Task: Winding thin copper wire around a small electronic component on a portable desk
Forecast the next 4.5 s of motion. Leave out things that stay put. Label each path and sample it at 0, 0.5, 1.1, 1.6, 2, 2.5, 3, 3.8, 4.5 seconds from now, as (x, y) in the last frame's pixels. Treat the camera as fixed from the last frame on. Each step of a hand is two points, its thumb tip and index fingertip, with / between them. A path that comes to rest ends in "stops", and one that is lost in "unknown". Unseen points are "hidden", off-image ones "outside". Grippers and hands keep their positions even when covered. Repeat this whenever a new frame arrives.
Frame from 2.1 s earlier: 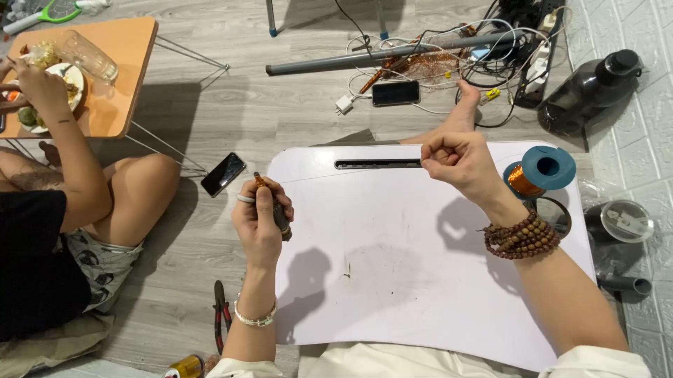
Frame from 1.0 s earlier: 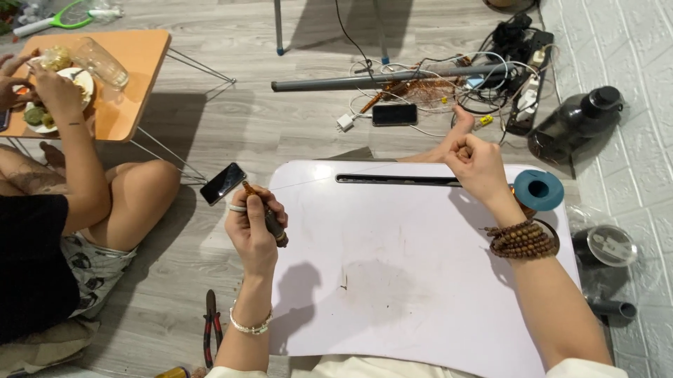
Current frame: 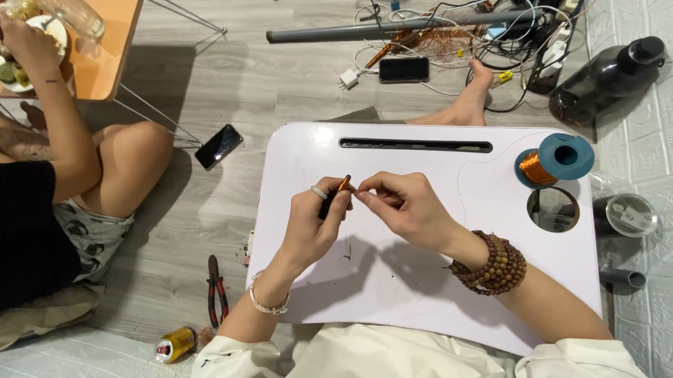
small dark component with copper-wound tip: (334, 195) (336, 205) (341, 210) (349, 223) (350, 225) (351, 224) (359, 225) (349, 224) (336, 209)
thin copper wire strand: (356, 192) (360, 201) (362, 201) (364, 206) (363, 205) (373, 209) (374, 199) (380, 220) (368, 213)
left hand: (344, 191)/(355, 192) (340, 201)/(351, 212) (342, 202)/(353, 213) (351, 207)/(361, 220) (352, 209)/(359, 222) (353, 209)/(362, 225) (359, 214)/(368, 234) (350, 211)/(363, 222) (336, 195)/(350, 204)
right hand: (364, 195)/(355, 196) (369, 201)/(361, 200) (371, 200)/(363, 201) (368, 205)/(356, 186) (365, 203)/(352, 189) (368, 204)/(358, 186) (378, 195)/(373, 199) (396, 220)/(385, 224) (385, 216)/(376, 222)

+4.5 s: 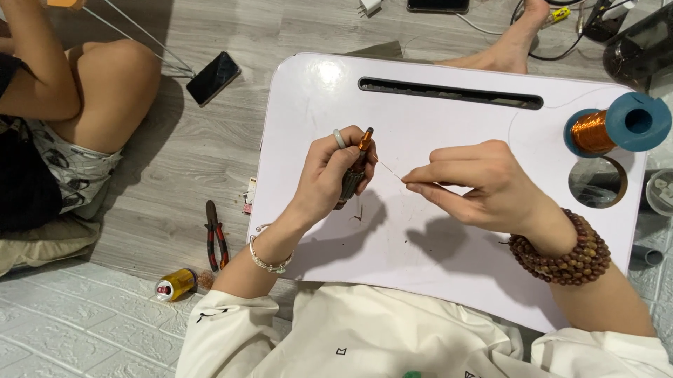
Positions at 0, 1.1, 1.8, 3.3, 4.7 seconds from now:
small dark component with copper-wound tip: (355, 168) (360, 175) (375, 175) (376, 167) (373, 166)
thin copper wire strand: (396, 176) (410, 161) (395, 172) (391, 166) (389, 168)
left hand: (357, 151)/(372, 163) (360, 169)/(371, 181) (381, 177)/(384, 192) (375, 167)/(390, 180) (372, 159)/(394, 148)
right hand: (417, 181)/(405, 188) (431, 167)/(428, 167) (398, 173)/(393, 172) (394, 171)/(391, 167) (391, 172)/(389, 167)

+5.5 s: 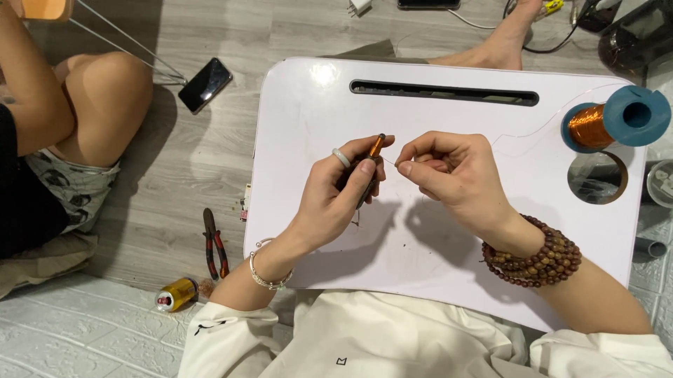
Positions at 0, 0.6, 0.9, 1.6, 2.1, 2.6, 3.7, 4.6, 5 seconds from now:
small dark component with copper-wound tip: (368, 168) (374, 158) (385, 173) (394, 187) (398, 193) (399, 197) (396, 204) (393, 187) (396, 192)
thin copper wire strand: (393, 163) (390, 167) (396, 177) (400, 177) (400, 177) (404, 183) (405, 189) (407, 183) (405, 177)
left hand: (368, 164)/(388, 141) (377, 159)/(386, 147) (385, 174)/(386, 161) (392, 186)/(387, 177) (394, 194)/(393, 181) (393, 197)/(390, 189) (392, 203)/(389, 195) (388, 190)/(389, 182) (394, 196)/(397, 189)
right hand: (399, 168)/(398, 165) (395, 172)/(391, 168) (405, 191)/(399, 184) (408, 177)/(405, 170) (408, 178)/(407, 174) (414, 182)/(411, 182) (415, 191)/(416, 191) (419, 191)/(415, 193) (413, 178)/(412, 176)

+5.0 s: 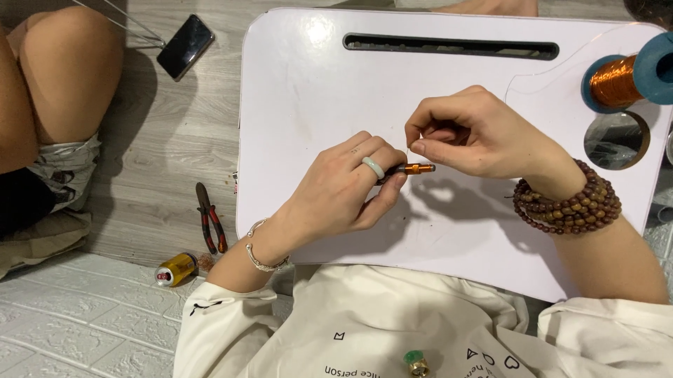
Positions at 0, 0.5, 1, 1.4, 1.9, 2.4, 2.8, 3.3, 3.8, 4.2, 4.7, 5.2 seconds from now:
small dark component with copper-wound tip: (400, 169) (372, 145) (360, 136) (372, 163) (367, 143) (357, 145) (359, 152) (377, 143) (381, 145) (382, 147) (379, 148) (383, 150)
thin copper wire strand: (409, 150) (403, 141) (395, 143) (402, 124) (413, 161) (414, 106) (420, 94) (417, 109) (398, 129) (401, 115) (398, 126) (396, 137)
left hand: (398, 173)/(401, 165) (370, 147)/(395, 122) (361, 137)/(388, 120) (385, 164)/(387, 143) (375, 144)/(391, 134) (367, 142)/(381, 136) (371, 153)/(381, 142) (381, 149)/(388, 128) (384, 151)/(389, 132) (387, 148)/(391, 131) (383, 153)/(387, 135) (382, 150)/(394, 139)
right hand: (418, 151)/(417, 149) (411, 142)/(409, 141) (403, 143)/(402, 143) (411, 121)/(409, 121) (424, 162)/(422, 160) (431, 105)/(424, 101) (430, 93)/(428, 86) (417, 122)/(410, 95) (405, 150)/(398, 132) (399, 137)/(400, 135) (395, 145)/(394, 140) (394, 143)/(406, 151)

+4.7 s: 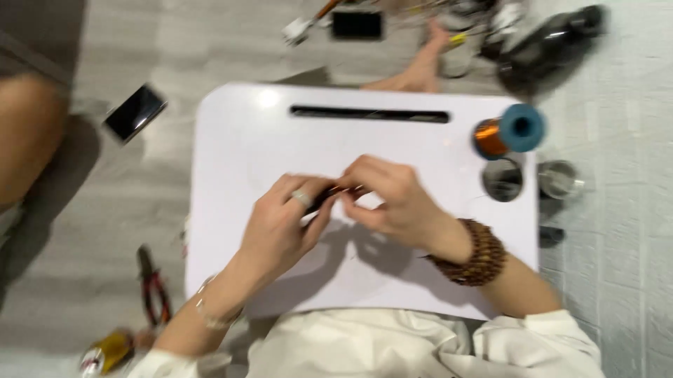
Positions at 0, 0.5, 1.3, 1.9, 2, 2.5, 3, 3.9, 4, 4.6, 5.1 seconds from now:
small dark component with copper-wound tip: (328, 194) (332, 196) (329, 194) (329, 193) (329, 192) (330, 194) (333, 193) (342, 189) (342, 189) (345, 188) (325, 195)
left hand: (332, 199)/(334, 184) (331, 196)/(341, 187) (331, 195)/(335, 182) (331, 192)/(335, 179) (329, 191)/(335, 178) (330, 192)/(336, 183) (329, 190)/(338, 183) (332, 185)/(336, 185) (332, 184)/(336, 184) (327, 182)/(337, 182) (328, 195)/(330, 183)
right hand: (341, 191)/(340, 187) (341, 190)/(350, 196) (341, 191)/(343, 185) (339, 185)/(343, 179) (341, 185)/(344, 181) (343, 184)/(344, 182) (342, 185)/(346, 183) (349, 187)/(355, 183) (349, 187)/(355, 183) (351, 189)/(362, 182) (343, 186)/(335, 169)

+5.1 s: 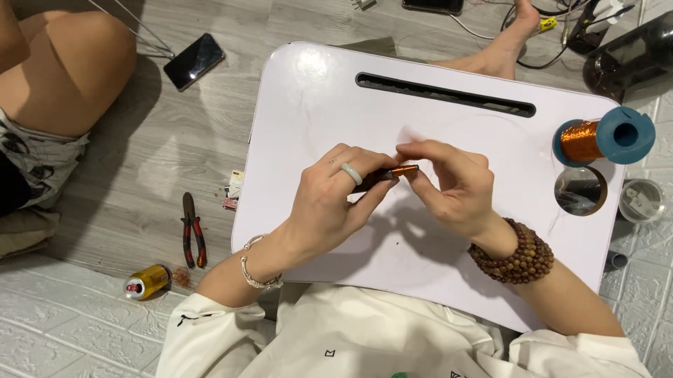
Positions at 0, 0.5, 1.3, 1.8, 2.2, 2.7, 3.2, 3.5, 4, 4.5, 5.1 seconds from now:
small dark component with copper-wound tip: (383, 175) (382, 178) (372, 169) (378, 172) (381, 173) (385, 171) (389, 172) (386, 176) (381, 183) (372, 171) (391, 189)
thin copper wire strand: hidden hidden (398, 165) (432, 132) (469, 131) (416, 133) (410, 137) (421, 141) (466, 142) (394, 174) (469, 160)
left hand: (387, 175)/(393, 163) (393, 185)/(393, 166) (383, 176)/(389, 163) (387, 175)/(392, 157) (389, 181)/(392, 159) (391, 172)/(392, 158) (391, 174)/(395, 159) (393, 179)/(397, 159) (394, 193)/(402, 169) (385, 182)/(388, 160) (394, 189)/(386, 178)
right hand: (402, 168)/(398, 149) (405, 169)/(403, 171) (404, 163)/(401, 163) (406, 172)/(410, 143) (401, 168)/(403, 150) (402, 167)/(404, 151) (400, 164)/(408, 152) (403, 167)/(407, 156) (410, 170)/(406, 162) (397, 177)/(397, 173) (406, 172)/(402, 178)

